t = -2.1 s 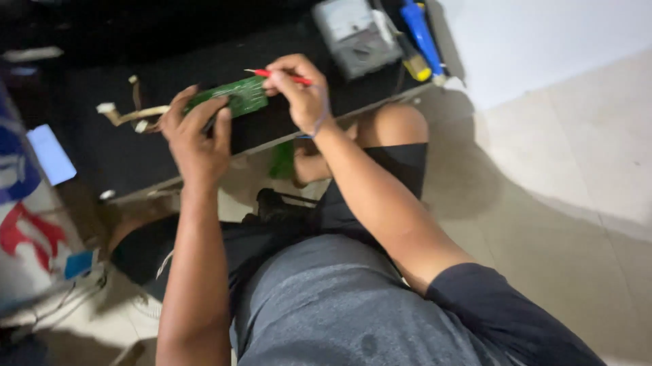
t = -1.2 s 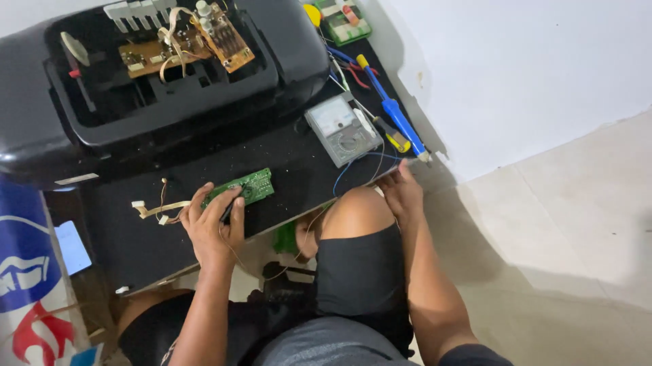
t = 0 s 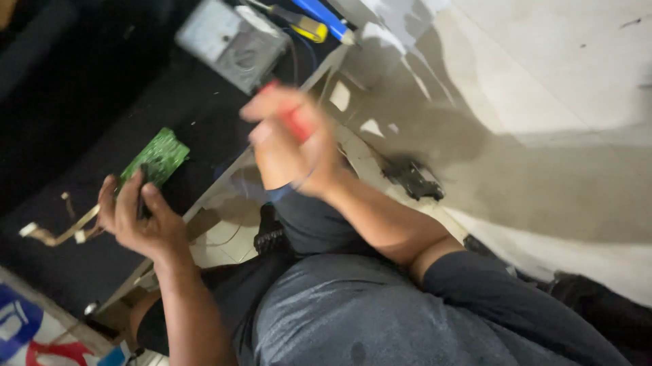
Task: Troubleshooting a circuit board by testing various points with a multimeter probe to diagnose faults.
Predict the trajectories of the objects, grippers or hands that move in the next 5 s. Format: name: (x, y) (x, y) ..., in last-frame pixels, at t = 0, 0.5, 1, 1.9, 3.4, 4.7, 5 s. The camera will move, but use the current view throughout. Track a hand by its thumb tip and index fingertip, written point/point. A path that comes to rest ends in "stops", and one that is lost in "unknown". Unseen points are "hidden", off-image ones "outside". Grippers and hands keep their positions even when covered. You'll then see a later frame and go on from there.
green circuit board with wires: (151, 167) (147, 167) (128, 185) (137, 174) (133, 175) stops
red multimeter probe: (290, 115) (223, 206) (191, 187) (188, 142) (187, 149) stops
black multimeter probe: (142, 198) (135, 202) (131, 206) (132, 198) (139, 195) hidden (137, 203)
left hand: (145, 186)/(135, 175) (139, 184)/(132, 178) (137, 190)/(127, 186) (139, 182)/(132, 172) (148, 181)/(140, 171) (144, 183)/(138, 175) (141, 187)/(137, 178)
right hand: (262, 126)/(256, 108) (217, 221)/(196, 209) (179, 200)/(170, 193) (171, 143)/(171, 139) (173, 149)/(170, 148) (167, 154)/(167, 153) (167, 152)/(169, 148)

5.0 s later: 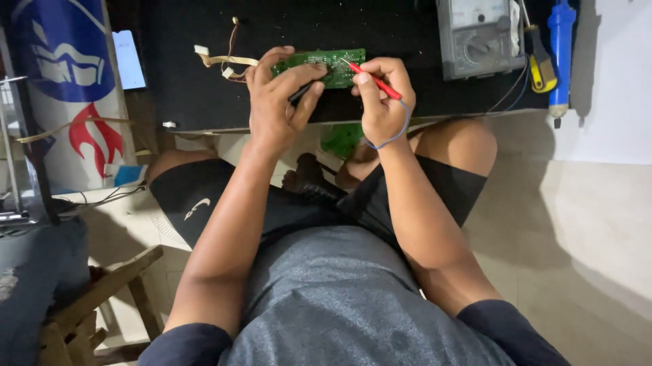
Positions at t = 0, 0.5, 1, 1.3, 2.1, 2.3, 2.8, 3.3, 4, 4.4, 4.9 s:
black multimeter probe: (303, 91) (306, 91) (307, 90) (305, 89) (306, 88) (306, 89) (305, 88) (307, 87) (299, 68) (299, 67) (301, 73)
left hand: (320, 82)/(321, 72) (321, 84)/(324, 74) (323, 83)/(326, 73) (322, 83)/(324, 70) (323, 84)/(323, 70) (323, 86)/(324, 71) (324, 83)/(324, 71) (323, 82)/(325, 68) (314, 66)/(318, 55) (315, 63)/(318, 54) (318, 68)/(320, 60)

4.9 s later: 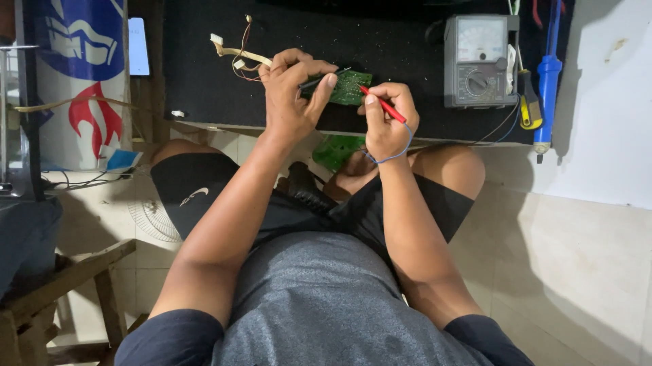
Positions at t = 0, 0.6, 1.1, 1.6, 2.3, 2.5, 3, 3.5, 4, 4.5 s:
left hand: (334, 77)/(335, 70) (332, 79)/(335, 77) (333, 81)/(334, 79) stops

